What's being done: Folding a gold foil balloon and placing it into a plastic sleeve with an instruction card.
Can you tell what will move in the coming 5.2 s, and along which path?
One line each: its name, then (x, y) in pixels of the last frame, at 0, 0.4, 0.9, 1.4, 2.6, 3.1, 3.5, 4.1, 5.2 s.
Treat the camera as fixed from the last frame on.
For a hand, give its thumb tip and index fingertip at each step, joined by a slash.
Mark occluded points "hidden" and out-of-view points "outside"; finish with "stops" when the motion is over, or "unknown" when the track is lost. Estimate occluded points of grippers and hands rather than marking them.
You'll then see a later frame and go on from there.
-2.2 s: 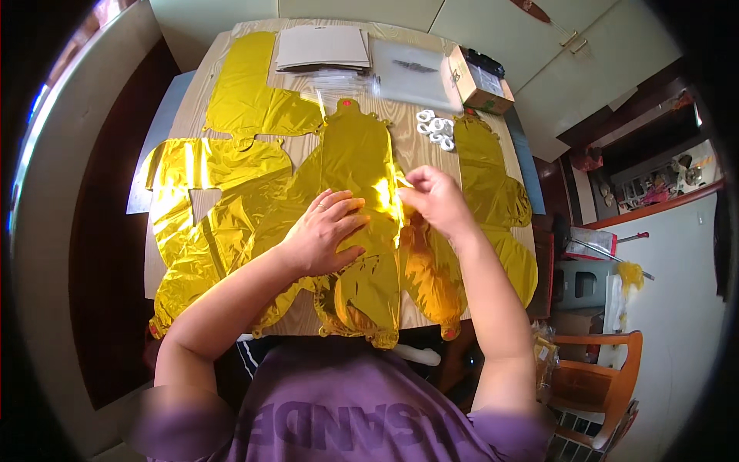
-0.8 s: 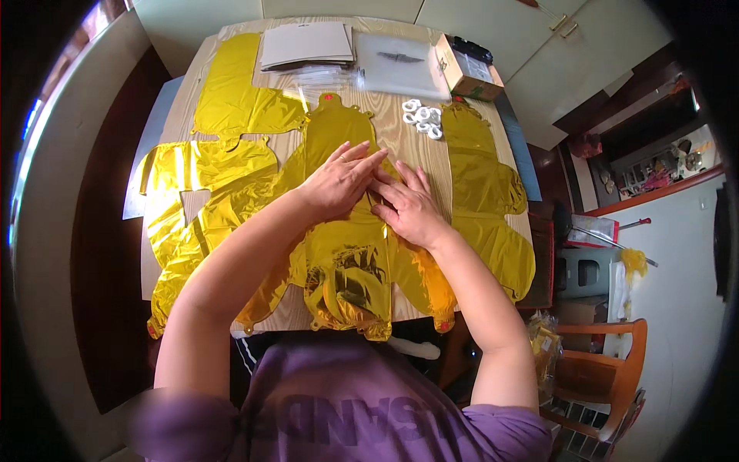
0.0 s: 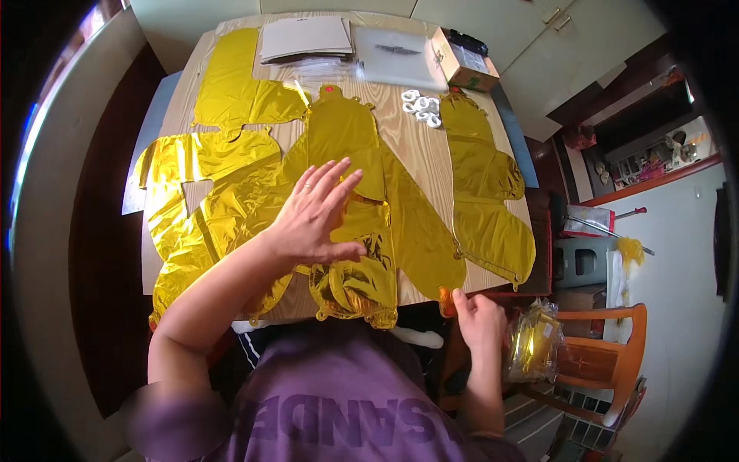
gold foil balloon bundle: (350, 208) (351, 208) (353, 209) (357, 209) (345, 213) (337, 219) (337, 220) (345, 216) (347, 214)
left hand: (364, 251)/(357, 170) (359, 260)/(358, 191) unknown
right hand: (455, 291)/(469, 315) (443, 289)/(441, 305) (456, 279)/(460, 288) (424, 290)/(432, 294) (378, 237)/(381, 200) (377, 242)/(378, 203) (375, 243)/(376, 203) (385, 233)/(382, 202) (384, 218)/(382, 197)

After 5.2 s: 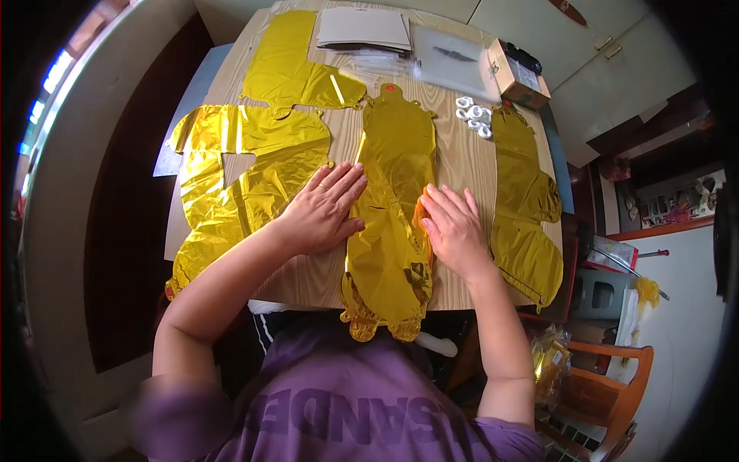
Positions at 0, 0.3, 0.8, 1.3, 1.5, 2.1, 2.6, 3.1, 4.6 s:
left hand: (359, 224)/(363, 177) (356, 222)/(362, 176) (350, 221)/(358, 175) (346, 223)/(362, 183) (344, 223)/(360, 184) (339, 226)/(351, 175) (353, 137)/(343, 90) (362, 208)/(362, 164) (411, 190)/(424, 156)
right hand: (426, 221)/(426, 199) (372, 255)/(367, 230) (339, 285)/(346, 254) (357, 273)/(356, 242) (344, 278)/(344, 249) (336, 284)/(337, 255) (337, 285)/(336, 256) (332, 282)/(335, 253) (407, 280)/(413, 249)

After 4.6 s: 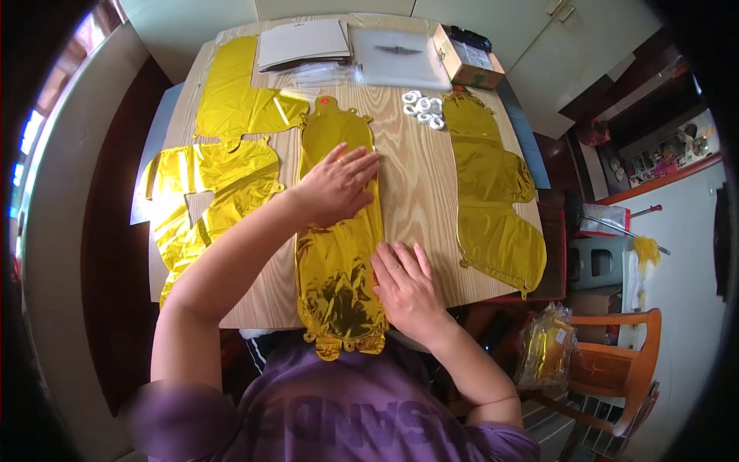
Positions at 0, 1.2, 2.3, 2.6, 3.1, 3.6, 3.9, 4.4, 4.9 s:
gold foil balloon bundle: (339, 225) (340, 225) (355, 214) (352, 212) (359, 209) (356, 220) (344, 220) (344, 283) (344, 283)
FALL printed instruction card: (304, 40) (304, 40) (297, 38) (314, 40) (310, 41) (326, 17) (283, 9) (353, 219) (346, 220)
left hand: (369, 197)/(377, 161) (363, 238)/(374, 197) (337, 277)/(334, 231) (339, 280)/(338, 234) (340, 281)/(339, 239) (335, 279)/(334, 239) (313, 276)/(312, 227) (295, 280)/(297, 253) (304, 266)/(316, 242)
right hand: (377, 288)/(377, 257) (384, 308)/(381, 274) (302, 66)/(309, 52) (288, 67)/(289, 57) (295, 66)/(297, 68) (306, 31)/(308, 34) (319, 18)/(330, 21) (420, 240)/(411, 244) (393, 325)/(381, 308)

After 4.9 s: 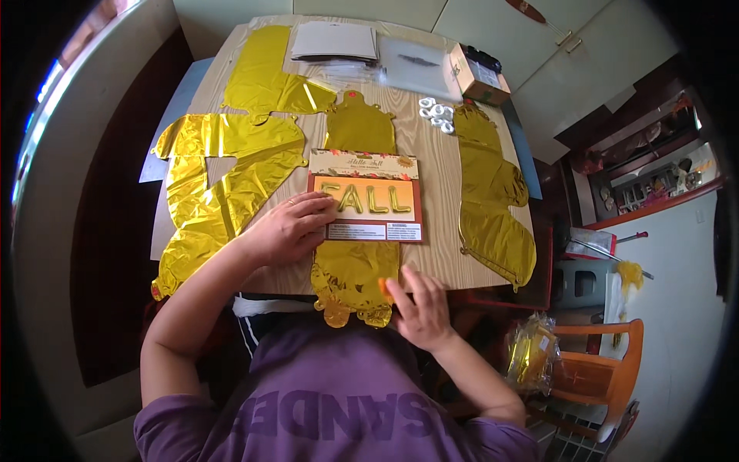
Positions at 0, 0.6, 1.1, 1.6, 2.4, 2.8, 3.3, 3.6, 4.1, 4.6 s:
gold foil balloon bundle: (358, 252) (368, 263) (364, 263) (368, 260) (368, 286) (369, 287) (373, 287) (365, 231) (363, 222) (356, 227)
FALL printed instruction card: (365, 196) (385, 207) (373, 206) (372, 203) (372, 227) (369, 225) (368, 223) (364, 219) (365, 215) (358, 223)
left hand: (318, 236)/(334, 213) (310, 284)/(331, 257) (324, 293)/(335, 248) (326, 280)/(334, 266) (325, 292)/(339, 271) (326, 292)/(335, 273) (330, 290)/(335, 274) (332, 281)/(323, 278) (373, 307)/(389, 258) unknown
right hand: (395, 303)/(390, 280) (390, 312)/(383, 296) (400, 289)/(401, 269) (406, 283)/(401, 270) (408, 292)/(404, 277) (410, 287)/(405, 272) (412, 283)/(407, 266) (394, 275)/(412, 240) (394, 270)/(401, 228) (422, 253)/(424, 225)

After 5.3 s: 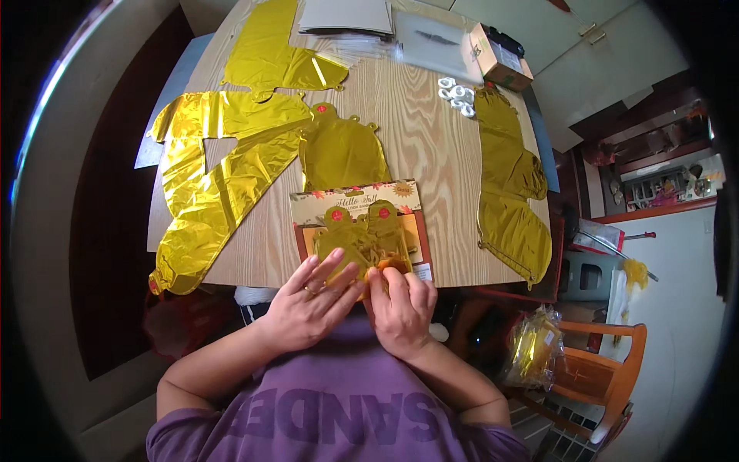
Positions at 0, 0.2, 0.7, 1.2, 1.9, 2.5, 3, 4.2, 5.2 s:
gold foil balloon bundle: (356, 229) (372, 190) (408, 187) (392, 187) (381, 186) (382, 181) (375, 181) (376, 179) (372, 196)
FALL printed instruction card: (359, 233) (398, 221) (411, 211) (389, 210) (377, 208) (378, 212) (371, 213) (370, 211) (507, 159)
left hand: (337, 307)/(358, 280) (347, 300)/(372, 290) (383, 256)/(377, 229) (348, 252)/(337, 203) (392, 298)/(405, 236) (386, 293)/(392, 232) (356, 296)/(347, 225) (393, 261)/(367, 200) (360, 292)/(376, 253)
right hand: (375, 289)/(376, 266) (400, 276)/(407, 264) (436, 262)/(420, 260) (444, 249)/(439, 251) (420, 253)/(435, 242) (378, 296)/(394, 254) (368, 312)/(377, 258) (420, 183)/(424, 160) (571, 151)/(569, 142)

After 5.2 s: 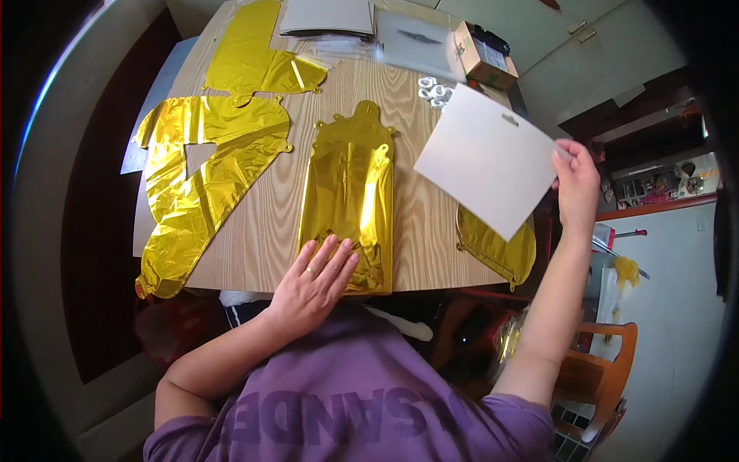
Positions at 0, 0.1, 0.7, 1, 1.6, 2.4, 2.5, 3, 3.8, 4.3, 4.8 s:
gold foil balloon bundle: (350, 199) (350, 208) (363, 203) (364, 202) (364, 206) (365, 211) (366, 214) (356, 236) (349, 275) (353, 288) (358, 297)
FALL printed instruction card: (488, 159) (478, 194) (355, 253) (357, 254) (355, 259) (354, 256) (358, 260) (351, 284) (347, 326) (347, 335) (347, 344)
left hand: (339, 295)/(353, 256) (332, 293)/(347, 266) (358, 308)/(365, 251) (352, 282)/(349, 211) (338, 261)/(333, 200) (335, 282)/(341, 222) (326, 268)/(328, 210) (290, 309)/(299, 306) (304, 315)/(313, 297) (310, 303)/(295, 231) (307, 310)/(314, 288)
right hand: (555, 152)/(554, 142) (545, 181)/(545, 172) (429, 210)/(441, 186) (367, 263)/(389, 217) (360, 276)/(386, 221) (400, 292)/(394, 295) (402, 294)/(396, 294) (401, 316)/(395, 311) (392, 310)/(390, 307) (401, 310)/(398, 291) (408, 325)/(423, 277)

